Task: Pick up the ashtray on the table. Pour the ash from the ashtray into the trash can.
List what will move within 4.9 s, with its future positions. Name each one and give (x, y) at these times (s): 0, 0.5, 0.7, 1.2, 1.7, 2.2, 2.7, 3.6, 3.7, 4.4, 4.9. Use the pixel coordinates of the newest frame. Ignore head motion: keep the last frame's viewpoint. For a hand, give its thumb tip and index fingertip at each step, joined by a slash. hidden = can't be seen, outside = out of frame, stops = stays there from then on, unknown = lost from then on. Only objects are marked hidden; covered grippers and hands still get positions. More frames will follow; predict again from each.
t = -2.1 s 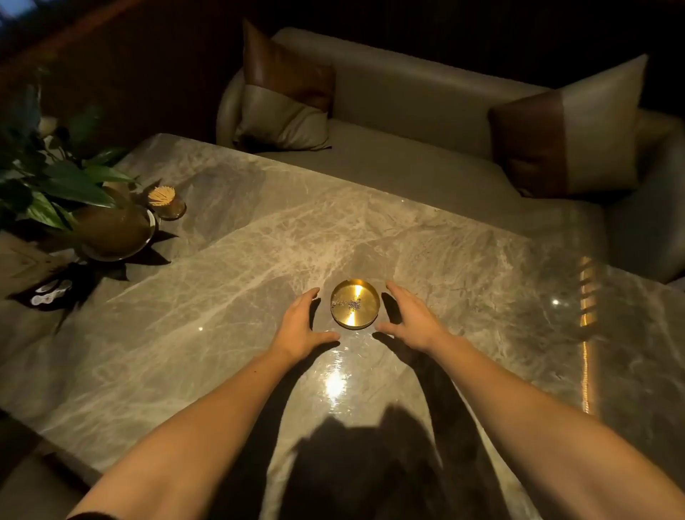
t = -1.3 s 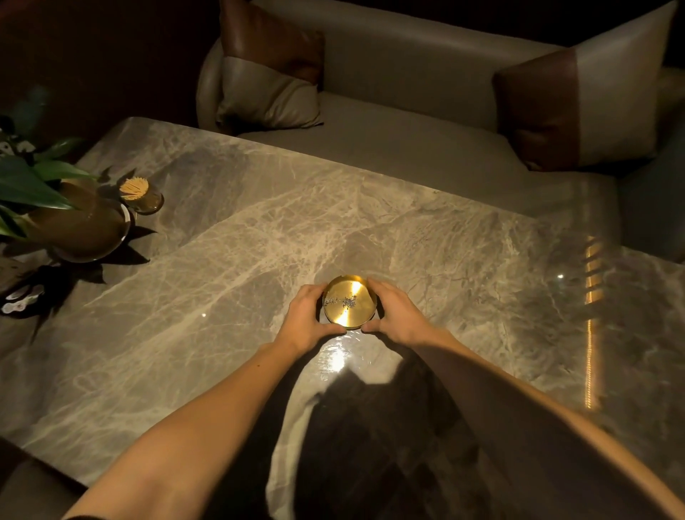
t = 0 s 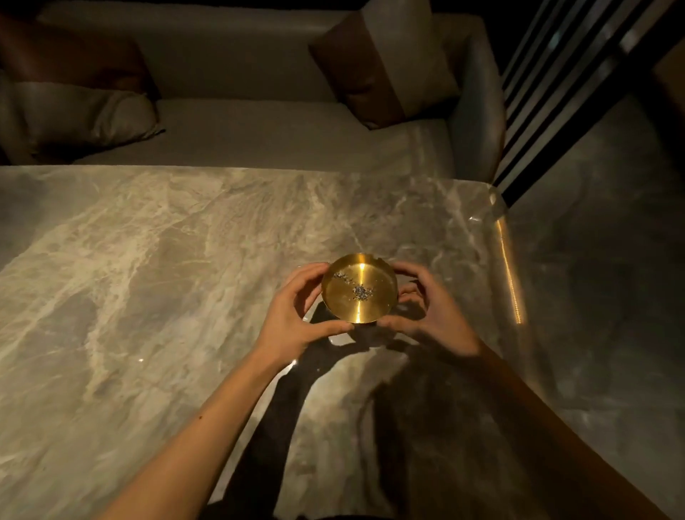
round gold metal ashtray: (360, 287) (544, 286) (562, 287) (581, 303) (628, 319) (569, 346) (523, 356) (496, 366) (494, 369) (489, 362) (486, 364)
left hand: (357, 331)/(340, 271) (534, 333)/(508, 269) (565, 328)/(528, 266) (578, 338)/(555, 286) (638, 345)/(595, 306) (579, 362)/(556, 337) (527, 369)/(513, 354) (495, 370)/(483, 365) (494, 371)/(481, 368) (484, 359)/(473, 365) (477, 367)/(472, 362)
right hand: (382, 326)/(395, 263) (578, 322)/(571, 266) (581, 325)/(587, 268) (607, 336)/(608, 295) (647, 345)/(644, 307) (583, 364)/(575, 342) (535, 367)/(528, 352) (506, 368)/(506, 366) (505, 369)/(506, 368) (499, 365)/(495, 363) (499, 372)/(495, 364)

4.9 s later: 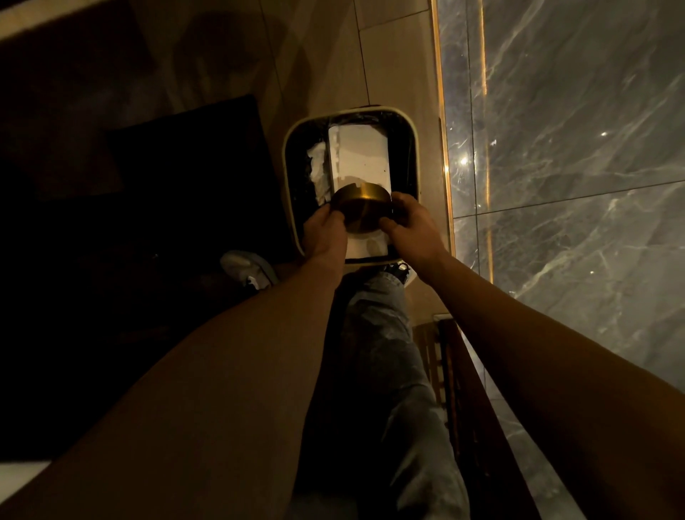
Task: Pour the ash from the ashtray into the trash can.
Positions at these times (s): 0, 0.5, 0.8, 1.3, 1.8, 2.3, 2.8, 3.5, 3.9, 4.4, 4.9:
left hand: (339, 218)/(342, 203) (368, 236)/(335, 188) (374, 237)/(335, 178) (372, 234)/(345, 171) (378, 239)/(354, 170) (383, 237)/(356, 165) (383, 234)/(360, 177) (384, 237)/(358, 178) (386, 237)/(361, 179) (382, 234)/(358, 176) (383, 244)/(355, 184)
right hand: (384, 221)/(388, 198) (384, 214)/(383, 190) (384, 213)/(378, 194) (390, 203)/(384, 189) (390, 201)/(387, 183) (379, 197)/(376, 155) (369, 212)/(360, 172) (372, 206)/(368, 161) (372, 204)/(367, 160) (368, 196)/(366, 150) (372, 205)/(371, 160)

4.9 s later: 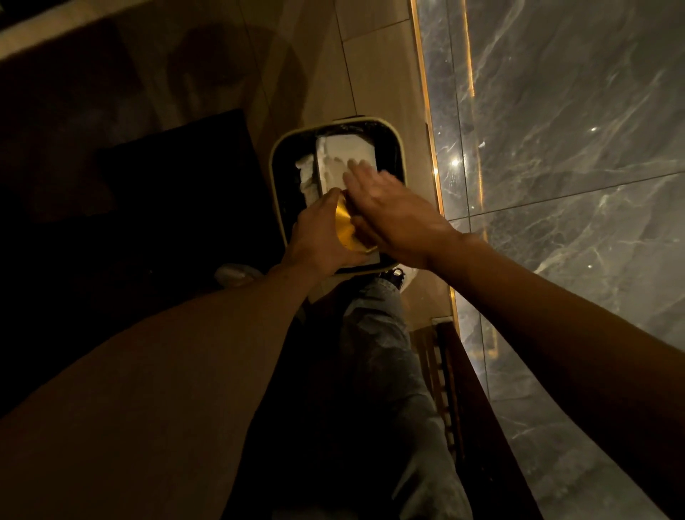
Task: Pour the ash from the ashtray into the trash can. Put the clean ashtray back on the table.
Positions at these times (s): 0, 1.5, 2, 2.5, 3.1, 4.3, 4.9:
round gold metal ashtray: (352, 220) (490, 180) hidden hidden hidden outside outside
left hand: (373, 253)/(343, 194) (482, 290)/(449, 123) unknown
right hand: (360, 215)/(357, 170) (594, 150)/(560, 144) unknown

